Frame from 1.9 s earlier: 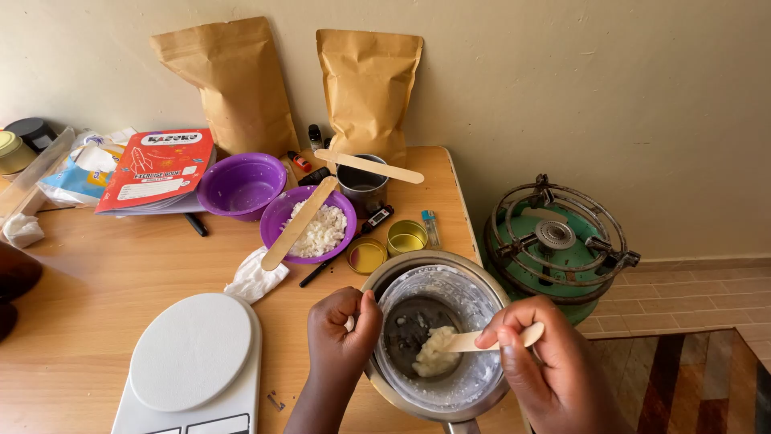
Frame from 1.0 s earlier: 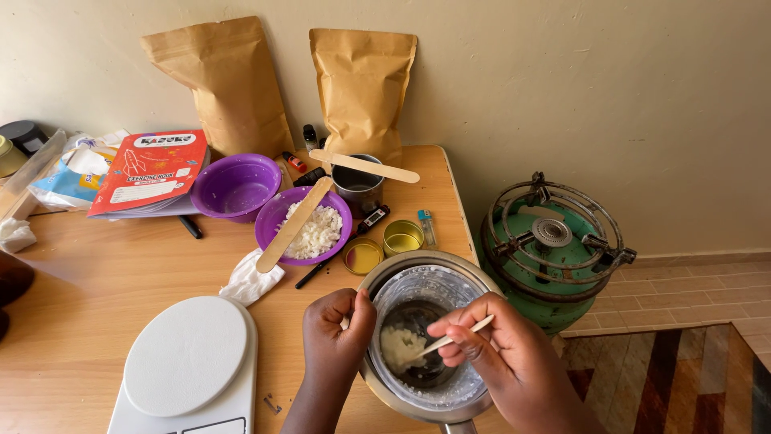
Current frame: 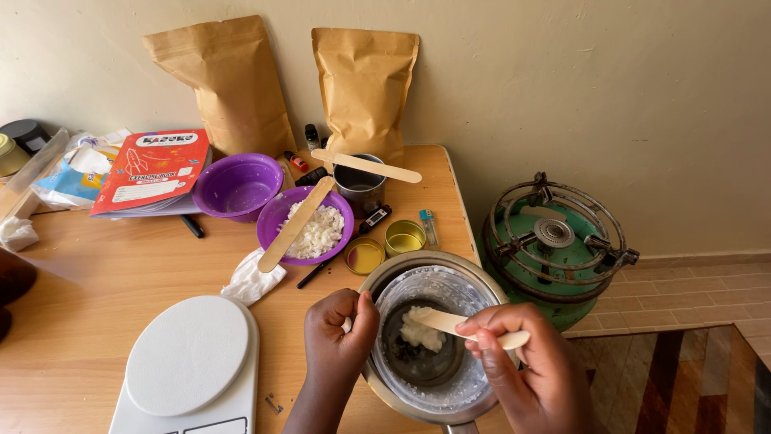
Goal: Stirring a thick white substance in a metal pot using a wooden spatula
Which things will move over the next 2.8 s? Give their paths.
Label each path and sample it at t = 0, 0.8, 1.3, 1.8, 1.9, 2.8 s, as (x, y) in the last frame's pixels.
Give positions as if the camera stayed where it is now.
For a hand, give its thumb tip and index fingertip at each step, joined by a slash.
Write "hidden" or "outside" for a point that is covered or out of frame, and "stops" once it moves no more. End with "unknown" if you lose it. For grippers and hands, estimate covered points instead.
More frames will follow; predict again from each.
wooden stirring spatula: (467, 327) (495, 345) (478, 347) (470, 329) (475, 325) (463, 338)
right hand: (488, 339)/(479, 339) (523, 339)/(510, 348) (495, 325)/(476, 343) (490, 329)/(485, 328) (502, 325)/(500, 323) (478, 350)/(479, 347)

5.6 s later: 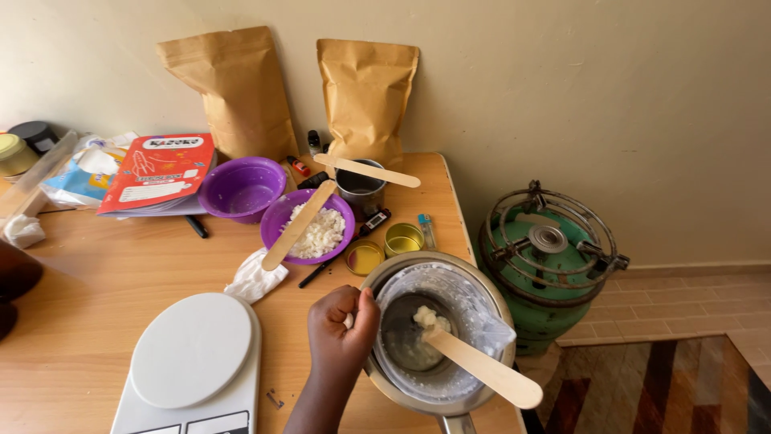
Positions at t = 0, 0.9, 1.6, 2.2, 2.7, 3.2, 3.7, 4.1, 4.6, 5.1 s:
wooden stirring spatula: (483, 368) (464, 344) (472, 343) (435, 333) (470, 314) (475, 323) (470, 342) (462, 349) (460, 334) (471, 322)

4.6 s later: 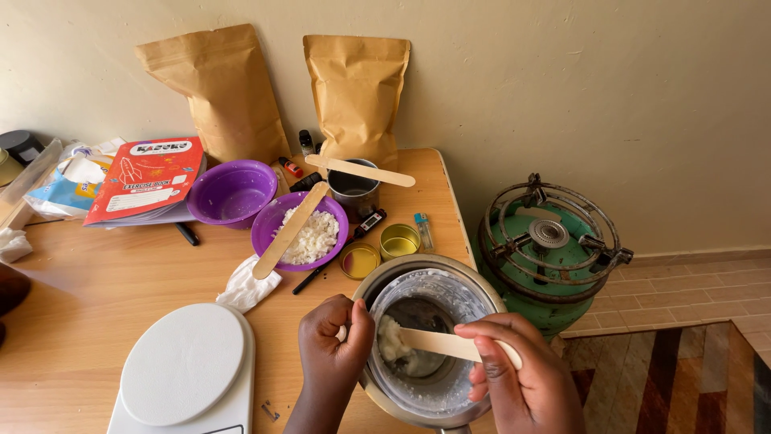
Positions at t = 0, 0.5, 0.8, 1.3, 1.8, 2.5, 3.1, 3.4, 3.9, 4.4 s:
wooden stirring spatula: (458, 346) (469, 335) (443, 349) (490, 352) (455, 360) (471, 334) (448, 350) (459, 358) (481, 336) (460, 365)
right hand: (485, 342)/(457, 334) (496, 349)/(469, 333) (463, 361)/(435, 348) (514, 332)/(479, 338) (467, 362)/(445, 361) (493, 362)/(482, 363) (469, 362)/(446, 359) (482, 360)/(462, 367) (507, 345)/(489, 345) (472, 360)/(461, 370)

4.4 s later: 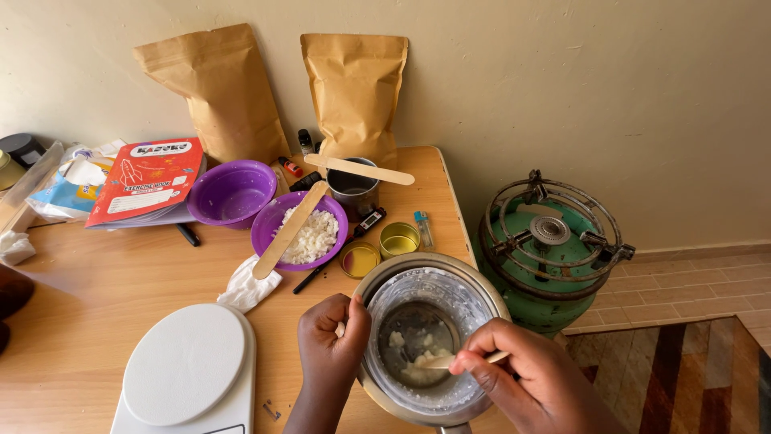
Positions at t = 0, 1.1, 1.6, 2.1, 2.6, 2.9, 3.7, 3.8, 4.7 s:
wooden stirring spatula: (458, 362) (439, 341) (438, 346) (469, 335) (431, 346) (447, 358) (473, 362) (485, 359) (496, 349)
right hand: (469, 357)/(458, 367) (463, 391)/(435, 384) (456, 382)/(442, 383) (509, 324)/(485, 322) (446, 360)/(455, 349) (454, 359)/(466, 360) (486, 360)/(496, 358) (497, 350)/(505, 352) (509, 339)/(515, 340)

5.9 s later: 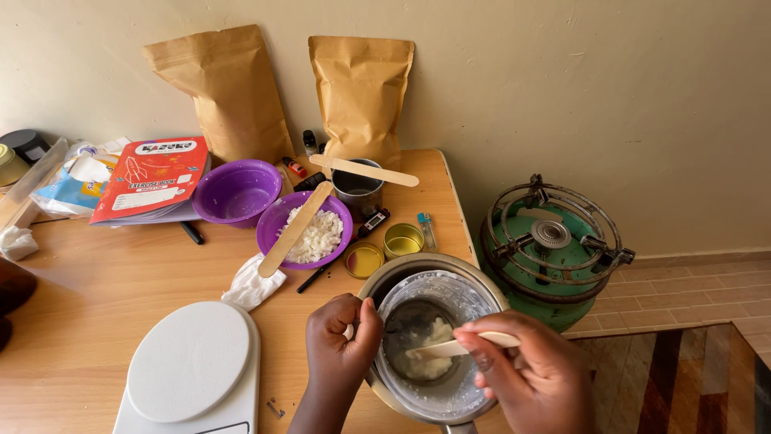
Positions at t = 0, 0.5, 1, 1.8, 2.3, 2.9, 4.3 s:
wooden stirring spatula: (459, 346) (463, 335) (454, 334) (450, 345) (485, 340) (462, 354) (481, 328)
right hand: (469, 345)/(467, 333) (482, 341)/(465, 331) (460, 361)/(464, 361) (470, 353)/(463, 355) (512, 348)/(503, 347) (471, 346)/(457, 339) (506, 331)/(489, 329)

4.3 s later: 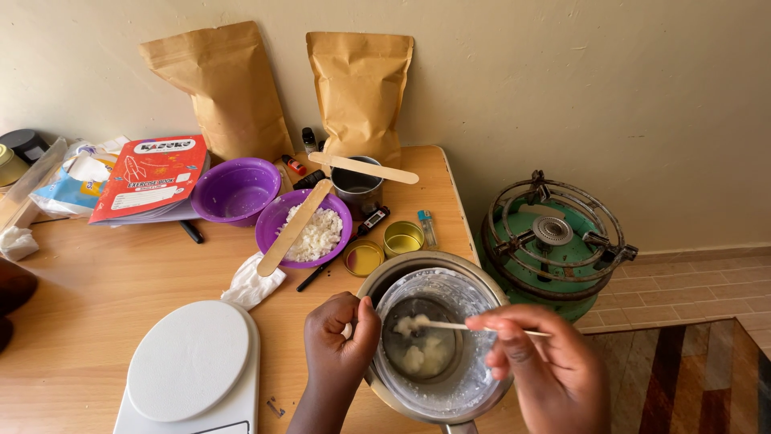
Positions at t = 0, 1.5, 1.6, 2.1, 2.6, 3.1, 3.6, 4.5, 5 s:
wooden stirring spatula: (479, 328) (467, 326) (464, 327) (462, 340) (453, 350) (452, 350) (461, 336) (471, 353) (460, 318)
right hand: (504, 331)/(487, 329) (487, 340)/(479, 341) (480, 341)/(473, 343) (474, 349)/(469, 353) (468, 359)/(464, 361) (468, 355)/(456, 359) (479, 342)/(470, 346) (454, 354)/(459, 359) (467, 331)/(472, 328)

